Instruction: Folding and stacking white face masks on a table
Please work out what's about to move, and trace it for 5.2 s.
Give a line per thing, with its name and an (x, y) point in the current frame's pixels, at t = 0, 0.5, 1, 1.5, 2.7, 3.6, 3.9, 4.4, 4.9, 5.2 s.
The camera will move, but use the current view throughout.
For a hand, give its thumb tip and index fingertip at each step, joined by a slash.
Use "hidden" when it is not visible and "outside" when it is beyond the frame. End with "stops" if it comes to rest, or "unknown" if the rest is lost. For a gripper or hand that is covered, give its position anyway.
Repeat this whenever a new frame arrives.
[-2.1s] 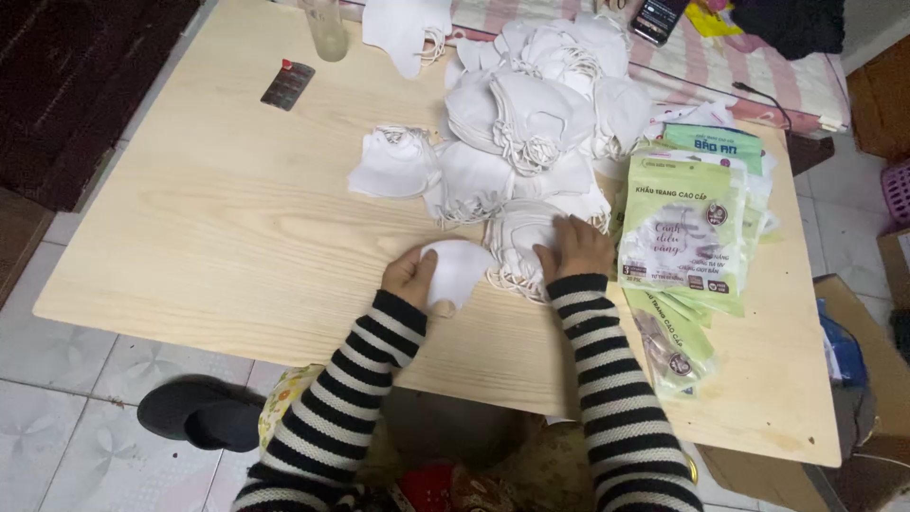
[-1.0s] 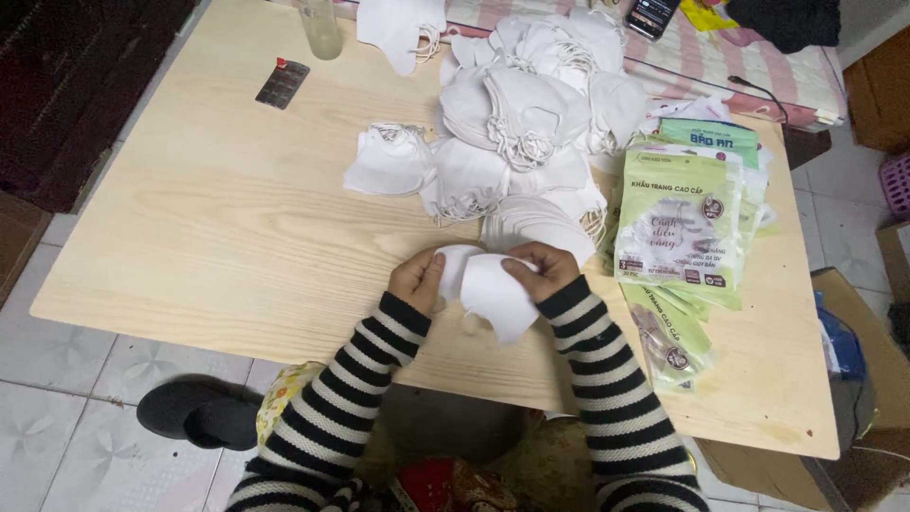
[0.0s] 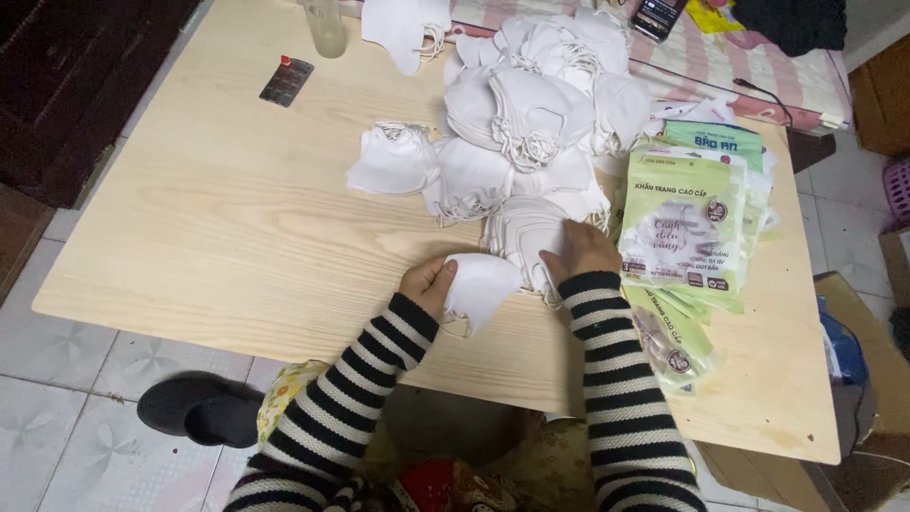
white face mask: (537, 245) (528, 280) (487, 301) hidden hidden hidden hidden hidden hidden hidden
white face mask: hidden hidden hidden (537, 244) (544, 262) (484, 299) (477, 298) (489, 300) (476, 301) hidden
right hand: (543, 254)/(567, 222) (537, 256)/(546, 246) (492, 276)/(497, 267) (540, 254)/(561, 225) (550, 254)/(562, 237) (483, 275)/(487, 275) (480, 271)/(487, 281) (499, 271)/(495, 271) (483, 264)/(487, 261) (540, 254)/(559, 220)

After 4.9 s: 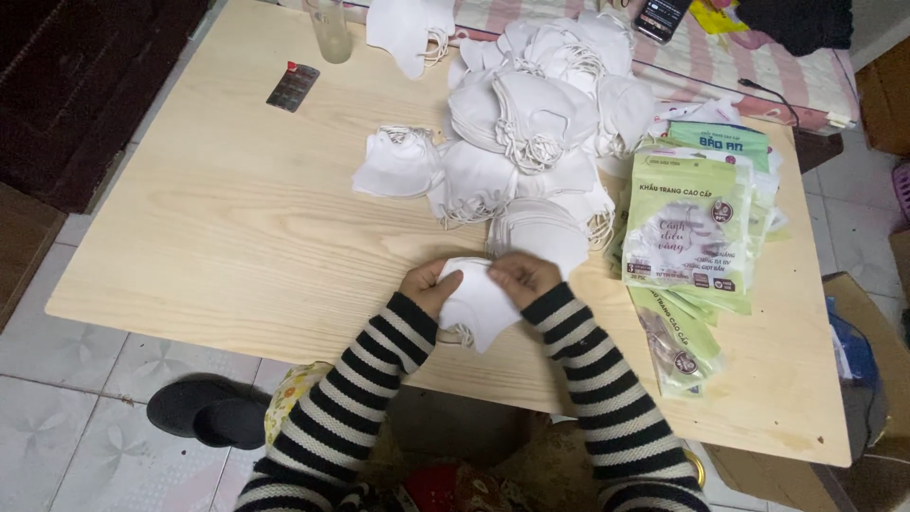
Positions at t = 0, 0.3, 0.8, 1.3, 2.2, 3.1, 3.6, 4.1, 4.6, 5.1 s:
white face mask: hidden (535, 243) (535, 255) (488, 300) hidden hidden hidden hidden hidden hidden
white face mask: hidden hidden hidden hidden (540, 248) (482, 305) hidden hidden hidden hidden
white face mask: hidden hidden hidden hidden hidden hidden (539, 245) (539, 245) (537, 248) (528, 274)
right hand: (486, 266)/(490, 263) (543, 256)/(562, 223) (556, 238)/(561, 232) (501, 272)/(507, 264) (545, 255)/(566, 230) (492, 279)/(496, 272) (547, 254)/(578, 217) (565, 252)/(582, 225) (574, 239)/(574, 232) (555, 252)/(554, 245)

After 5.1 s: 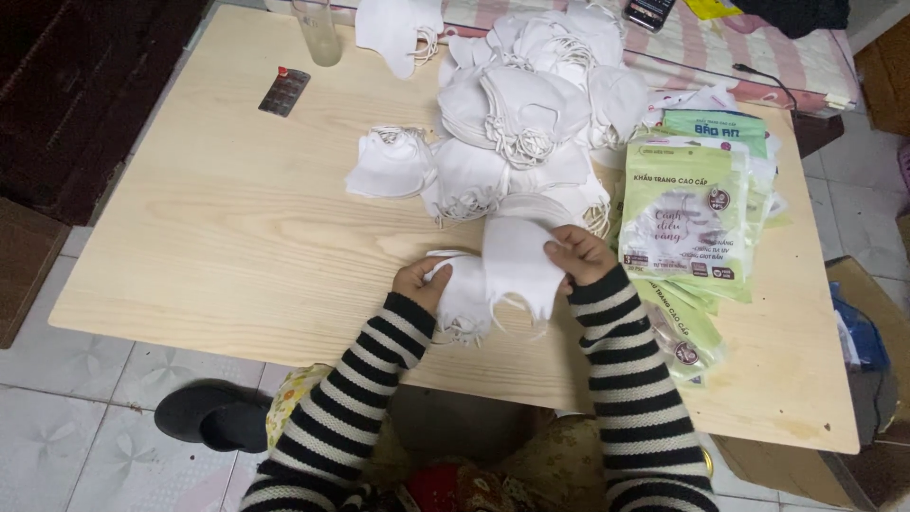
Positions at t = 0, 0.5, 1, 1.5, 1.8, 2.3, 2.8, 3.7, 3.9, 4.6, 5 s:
white face mask: (520, 270) (475, 292) hidden hidden hidden hidden hidden hidden hidden hidden hidden
white face mask: hidden hidden (529, 235) (528, 237) (532, 241) (505, 268) (473, 290) hidden hidden hidden hidden
white face mask: hidden hidden hidden hidden hidden hidden (523, 232) (530, 232) (506, 262) (476, 281) hidden
left hand: (449, 263)/(454, 260) (438, 250)/(448, 262) (452, 268)/(455, 258) (445, 273)/(458, 269) (443, 274)/(457, 267) (439, 252)/(451, 260) (447, 263)/(451, 265) (434, 253)/(444, 248) (432, 250)/(444, 247) (440, 255)/(448, 255) (440, 257)/(448, 256)
right hand: (546, 248)/(546, 241) (501, 266)/(502, 263) (544, 251)/(570, 212) (558, 243)/(569, 215) (566, 234)/(570, 226) (534, 249)/(541, 237) (523, 250)/(537, 221) (571, 223)/(573, 219) (535, 238)/(541, 229) (522, 241)/(534, 225) (536, 251)/(563, 209)

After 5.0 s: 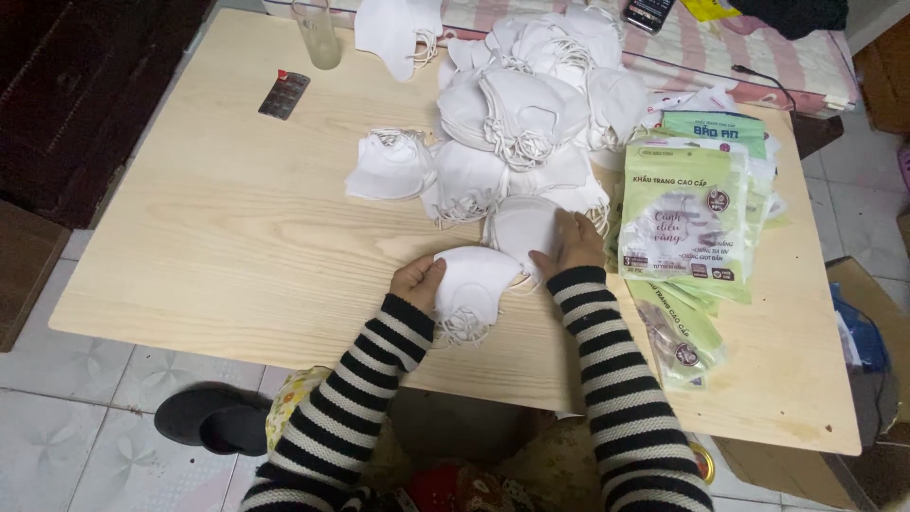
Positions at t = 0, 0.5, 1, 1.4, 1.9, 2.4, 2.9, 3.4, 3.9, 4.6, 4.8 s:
white face mask: (525, 232) (525, 232) (523, 234) (535, 234) (473, 279) hidden hidden hidden hidden hidden hidden
white face mask: hidden hidden hidden hidden (532, 225) (532, 225) (532, 225) (532, 225) (527, 234) (482, 288) hidden
right hand: (537, 253)/(563, 211) (546, 248)/(561, 213) (558, 228)/(560, 212) (573, 220)/(567, 216) (497, 260)/(502, 250) (501, 299)/(509, 305) (497, 306)/(494, 303) (537, 240)/(549, 203) (561, 222)/(570, 216) (502, 272)/(508, 266) (528, 240)/(534, 225)

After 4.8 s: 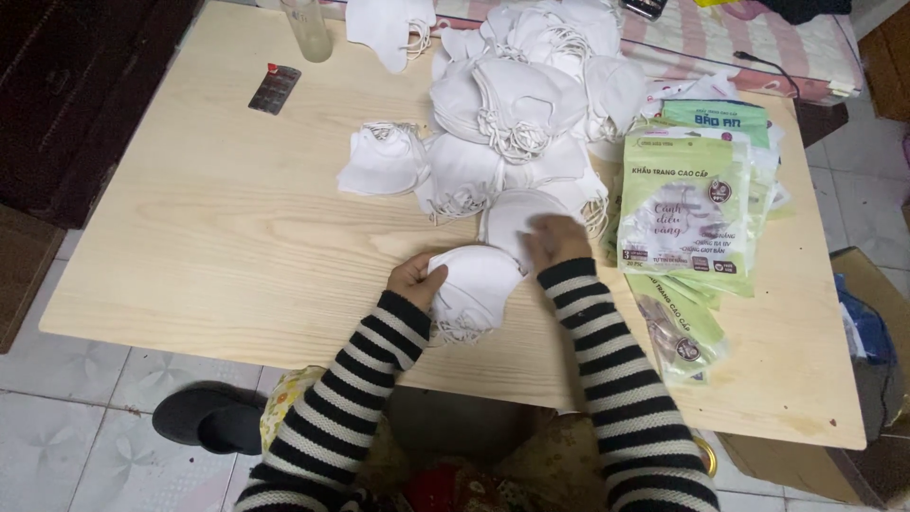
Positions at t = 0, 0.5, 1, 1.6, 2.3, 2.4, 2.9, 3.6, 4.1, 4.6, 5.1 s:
white face mask: (518, 223) (517, 226) (527, 239) (474, 286) hidden hidden hidden hidden hidden hidden hidden
white face mask: hidden hidden hidden (524, 221) (524, 221) (519, 225) (494, 269) (475, 283) hidden hidden hidden
white face mask: hidden hidden hidden hidden hidden hidden hidden (517, 223) (532, 219) (478, 280) hidden
right hand: (524, 235)/(530, 220) (539, 236)/(550, 222) (547, 229)/(553, 227) (494, 266)/(497, 259) (545, 233)/(566, 209) (546, 228)/(556, 222) (524, 253)/(532, 239) (530, 242)/(554, 210) (568, 206)/(574, 205) (497, 255)/(499, 251) (531, 230)/(549, 204)

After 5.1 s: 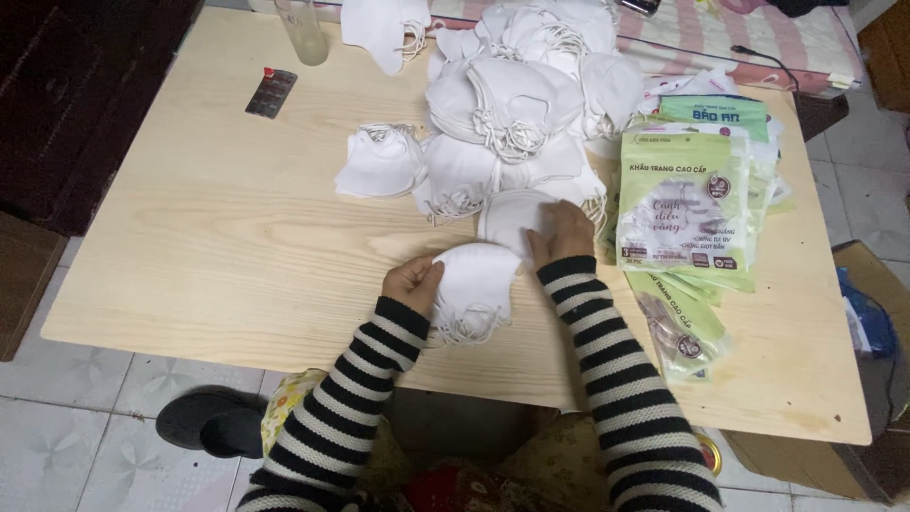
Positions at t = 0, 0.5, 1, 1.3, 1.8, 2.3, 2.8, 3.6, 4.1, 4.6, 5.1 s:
stack of white face masks: (473, 289) (473, 295) (474, 291) (466, 305) (467, 299) (464, 290) (453, 295) (448, 309) (453, 304) (460, 298) (466, 295)
white face mask: (513, 222) (513, 222) (532, 217) (484, 281) hidden hidden hidden hidden hidden hidden hidden
white face mask: hidden hidden hidden hidden (514, 225) (525, 225) (534, 261) (482, 288) (479, 290) (537, 267) (518, 235)
left hand: (441, 258)/(447, 258) (448, 279)/(444, 261) (449, 283)/(454, 270) (444, 257)/(445, 265) (442, 259)/(445, 250) (428, 248)/(439, 248) (426, 252)/(436, 247) (430, 256)/(442, 255) (414, 254)/(431, 268) (424, 252)/(431, 251) (429, 251)/(434, 247)
right hand: (531, 230)/(548, 204) (528, 240)/(552, 207) (559, 213)/(570, 210) (506, 273)/(513, 266) (531, 228)/(551, 199) (551, 205)/(560, 201) (560, 220)/(564, 210) (502, 246)/(506, 239) (504, 243)/(508, 237) (546, 225)/(549, 218) (524, 220)/(522, 216)

